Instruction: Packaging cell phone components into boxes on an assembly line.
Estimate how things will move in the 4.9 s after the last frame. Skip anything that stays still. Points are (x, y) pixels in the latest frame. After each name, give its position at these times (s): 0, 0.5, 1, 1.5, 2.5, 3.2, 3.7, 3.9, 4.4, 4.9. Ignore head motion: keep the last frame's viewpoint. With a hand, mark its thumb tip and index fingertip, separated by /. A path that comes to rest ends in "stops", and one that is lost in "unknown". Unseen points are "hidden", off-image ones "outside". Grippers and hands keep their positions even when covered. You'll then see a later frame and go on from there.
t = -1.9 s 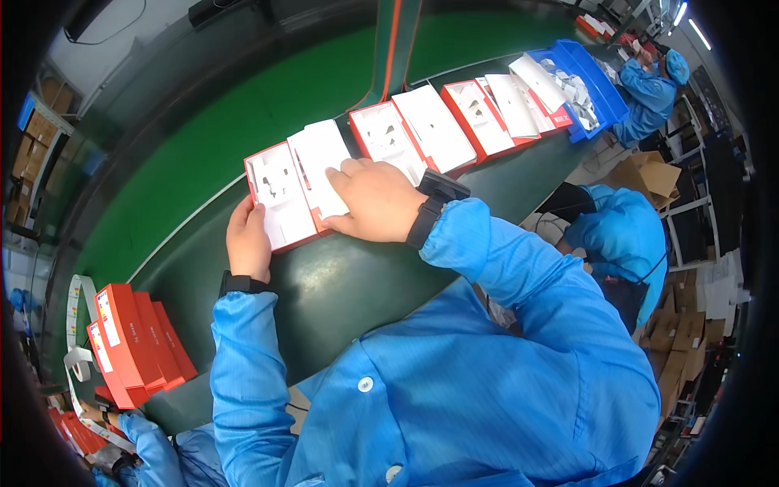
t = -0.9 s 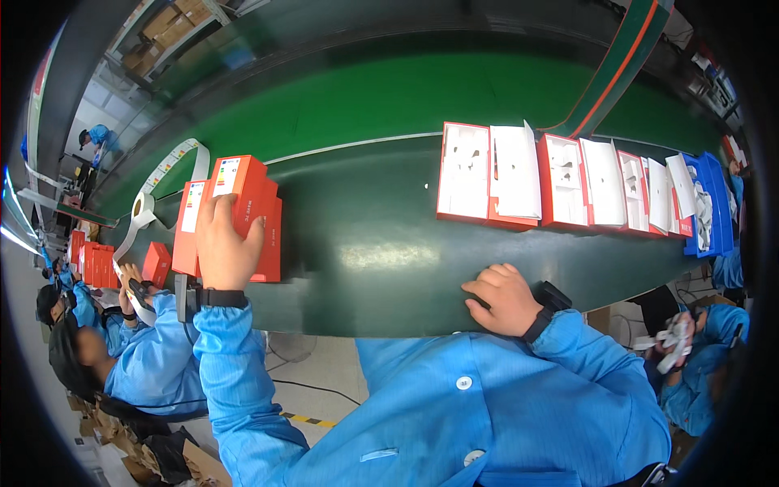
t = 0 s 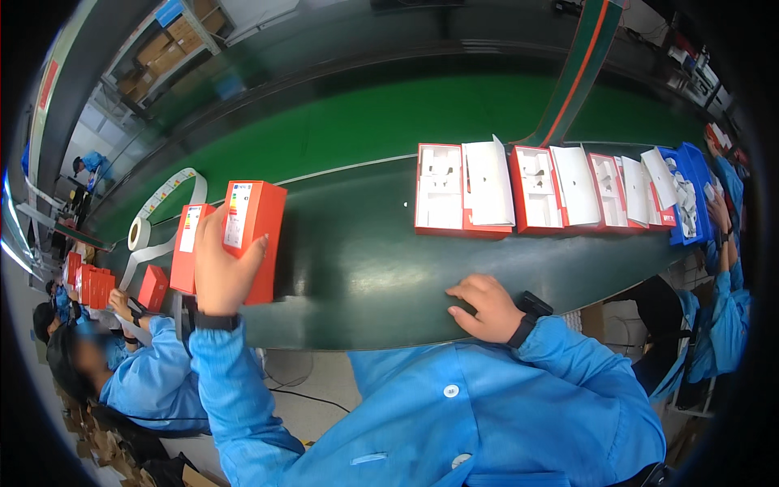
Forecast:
red box base with white tray: (241, 229) (275, 250) (317, 273) (364, 298) (301, 325) (311, 325) (315, 328) (299, 315) (320, 299) (322, 293)
red printed box lid: (267, 237) (400, 300) (404, 297) (427, 290) (421, 291) (396, 275) stops
white cardboard insert sleeve: hidden hidden hidden hidden (307, 321) (320, 319) (363, 291) (403, 273) (430, 339) (414, 324)
left hand: (255, 242)/(223, 207) (373, 318)/(375, 279) (401, 325)/(386, 281) (368, 328)/(355, 279) (267, 343)/(286, 317) (279, 349)/(300, 323) (295, 349)/(317, 317) (266, 337)/(284, 311) (327, 311)/(290, 285) (318, 300)/(294, 284)
right hand: (455, 313)/(452, 298) (412, 338)/(421, 254) (410, 322)/(414, 255) (436, 310)/(434, 245) (441, 266)/(406, 278) (396, 294)/(415, 240) (408, 297)/(411, 294) (434, 280)/(423, 273) (452, 342)/(437, 331) (437, 335)/(426, 326)

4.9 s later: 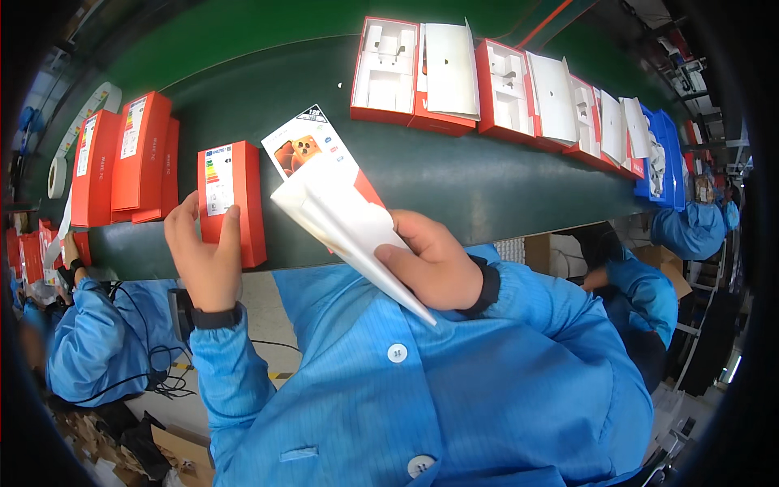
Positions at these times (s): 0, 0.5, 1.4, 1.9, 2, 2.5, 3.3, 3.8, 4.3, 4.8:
red box base with white tray: (230, 201) (226, 202) (226, 202) (226, 202) (226, 202) (226, 202) (229, 204) (248, 140) (253, 105) (252, 103)
red printed box lid: (314, 152) (314, 152) (314, 152) (349, 169) (349, 168) (344, 183) (325, 186) (312, 136) (307, 142) (307, 144)
white cardboard insert sleeve: (347, 237) (326, 237) (301, 239) (306, 178) (302, 178) (309, 177) (311, 158) (305, 102) (312, 84) (313, 83)
left hand: (226, 211)/(197, 194) (314, 235)/(314, 204) (283, 248)/(298, 226) (302, 198)/(284, 155) (301, 199)/(277, 155) (296, 202)/(274, 171) (231, 243)/(200, 219) (239, 180)/(222, 156) (238, 136)/(225, 117) (256, 147)/(228, 115)
right hand: (378, 251)/(363, 239) (348, 256)/(334, 251) (315, 298)/(302, 258) (370, 236)/(367, 191) (369, 235)/(363, 189) (353, 253)/(335, 204) (345, 236)/(328, 197) (320, 172)/(310, 127) (325, 177)/(327, 112) (340, 193)/(340, 129)

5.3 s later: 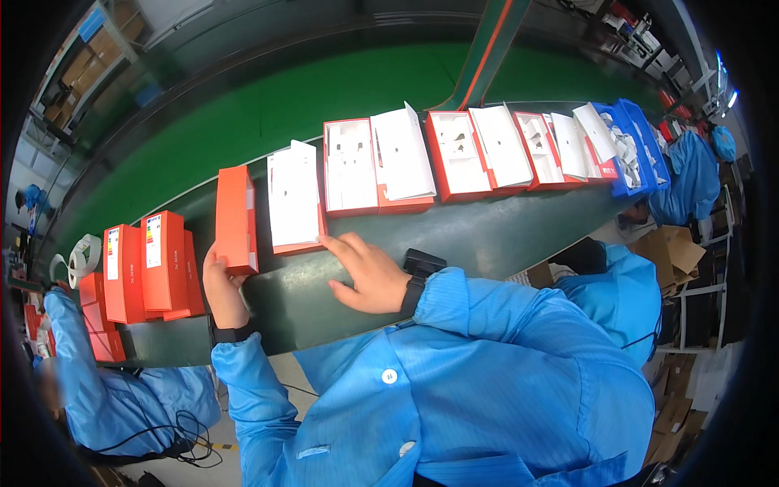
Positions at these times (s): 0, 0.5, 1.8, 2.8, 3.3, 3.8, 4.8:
red box base with white tray: (236, 219) (239, 219) (252, 212) (251, 213) (251, 213) (251, 213) (344, 317)
red box base with white tray: (113, 270) (113, 270) (113, 270) (110, 274) (336, 367) (349, 348) (373, 314)
red printed box lid: (131, 273) (131, 273) (131, 273) (129, 271) (308, 318) (368, 297) (449, 291)
left hand: (217, 255)/(228, 238) (210, 255)/(222, 248) (238, 256)/(226, 243) (127, 279)/(101, 262) (369, 379)/(333, 312) (355, 353)/(336, 292) (373, 357)/(345, 293)
right hand: (336, 282)/(325, 237) (336, 284)/(324, 244) (338, 288)/(323, 254) (344, 298)/(336, 287) (357, 390)/(326, 260) (391, 345)/(385, 241) (466, 314)/(447, 231)

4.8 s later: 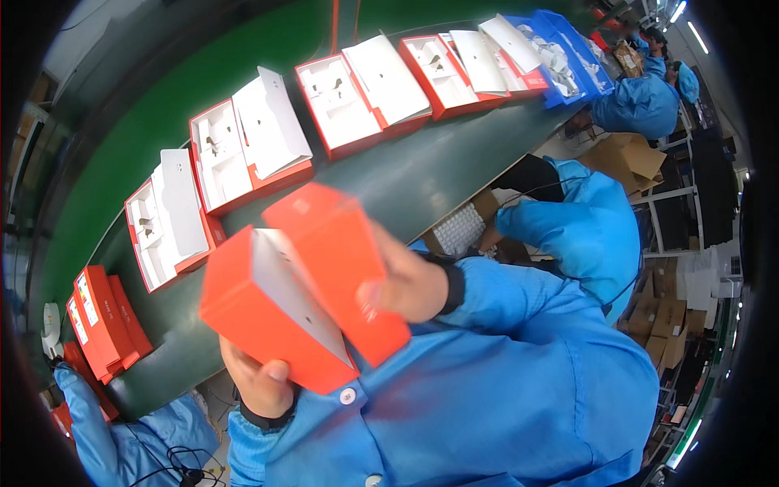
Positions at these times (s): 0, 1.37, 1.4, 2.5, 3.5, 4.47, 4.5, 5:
red box base with white tray: (270, 314) (281, 302) (281, 302) (277, 308) (256, 303) stops
red printed box lid: (341, 268) (365, 217) (365, 217) (355, 228) (317, 224) stops
white cardboard insert sleeve: (292, 286) (282, 295) (282, 295) (276, 302) (255, 285) (253, 302) stops
left hand: (272, 366)/(244, 296) (232, 320)/(258, 285) (232, 320)/(258, 285) (229, 330)/(249, 292) (219, 335)/(243, 289) (209, 318)/(236, 278) (209, 317)/(236, 277) (217, 312)/(246, 274)
right hand: (355, 298)/(322, 197) (366, 209)/(371, 179) (366, 209)/(371, 179) (362, 218)/(356, 195) (309, 351)/(279, 359) (322, 344)/(291, 362) (321, 344)/(290, 364) (318, 351)/(286, 366)

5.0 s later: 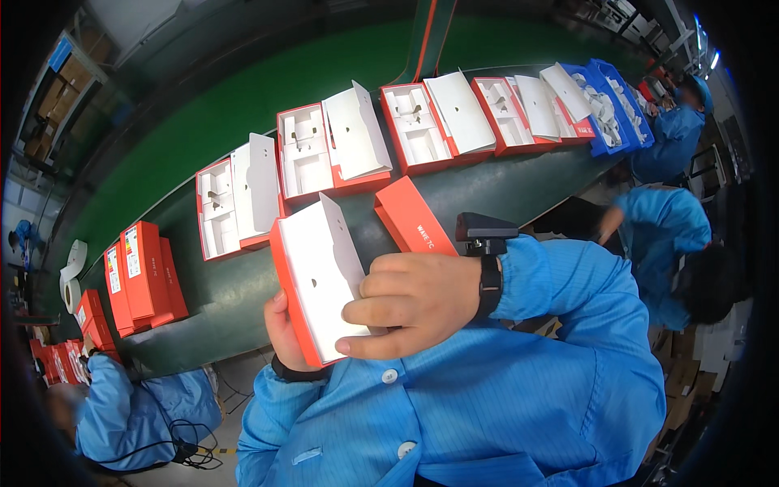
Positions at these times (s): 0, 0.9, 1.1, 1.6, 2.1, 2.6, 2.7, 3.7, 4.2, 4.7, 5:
red box base with white tray: (307, 292) (307, 289) (307, 289) (309, 289) (306, 292) (304, 294) (303, 296) (297, 291) (298, 282) (287, 276) (292, 280)
white cardboard insert sleeve: (326, 278) (328, 276) (328, 275) (327, 276) (324, 279) (320, 280) (321, 279) (380, 186) (380, 193) (360, 271) (357, 264)
right hand: (376, 334)/(350, 340) (375, 329)/(346, 331) (376, 328)/(348, 327) (372, 323)/(343, 323) (376, 321)/(342, 317) (376, 325)/(344, 312) (379, 319)/(346, 301) (465, 190)/(442, 130) (440, 207)/(438, 130) (379, 310)/(367, 246) (370, 289)/(369, 253)

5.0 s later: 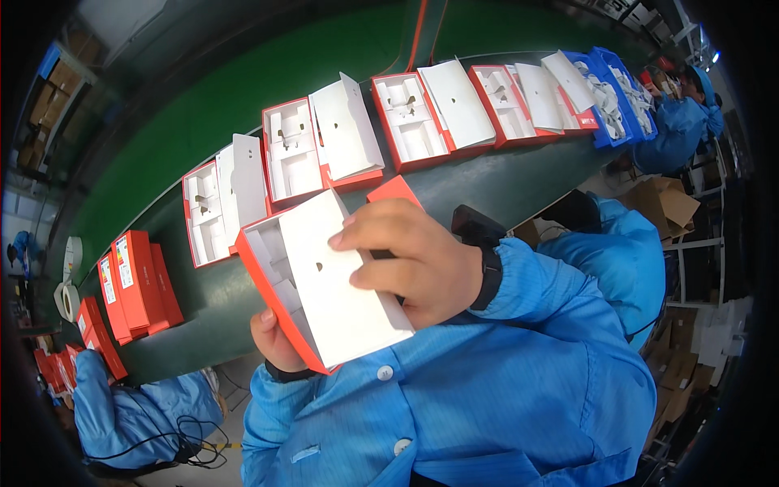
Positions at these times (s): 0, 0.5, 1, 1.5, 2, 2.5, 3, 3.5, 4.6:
red box base with white tray: (282, 287) (287, 293) (276, 299) (275, 299) (283, 301) (275, 309) (247, 300) (248, 307) (242, 333)
white cardboard insert sleeve: (344, 280) (341, 290) (328, 295) (334, 302) (328, 292) (315, 316) (334, 236) (339, 219) (502, 155)
left hand: (263, 313)/(299, 266) (268, 314)/(302, 269) (258, 317)/(286, 275) (242, 326)/(273, 277) (258, 319)/(284, 274) (254, 324)/(278, 287) (222, 321)/(236, 276) (208, 325)/(232, 278) (200, 345)/(216, 311)
right hand: (360, 304)/(356, 271) (371, 327)/(355, 310) (356, 328)/(358, 317) (375, 334)/(381, 325) (350, 337)/(324, 340) (337, 337)/(297, 332) (359, 249)/(324, 219) (362, 229)/(335, 201) (529, 168)/(518, 145)

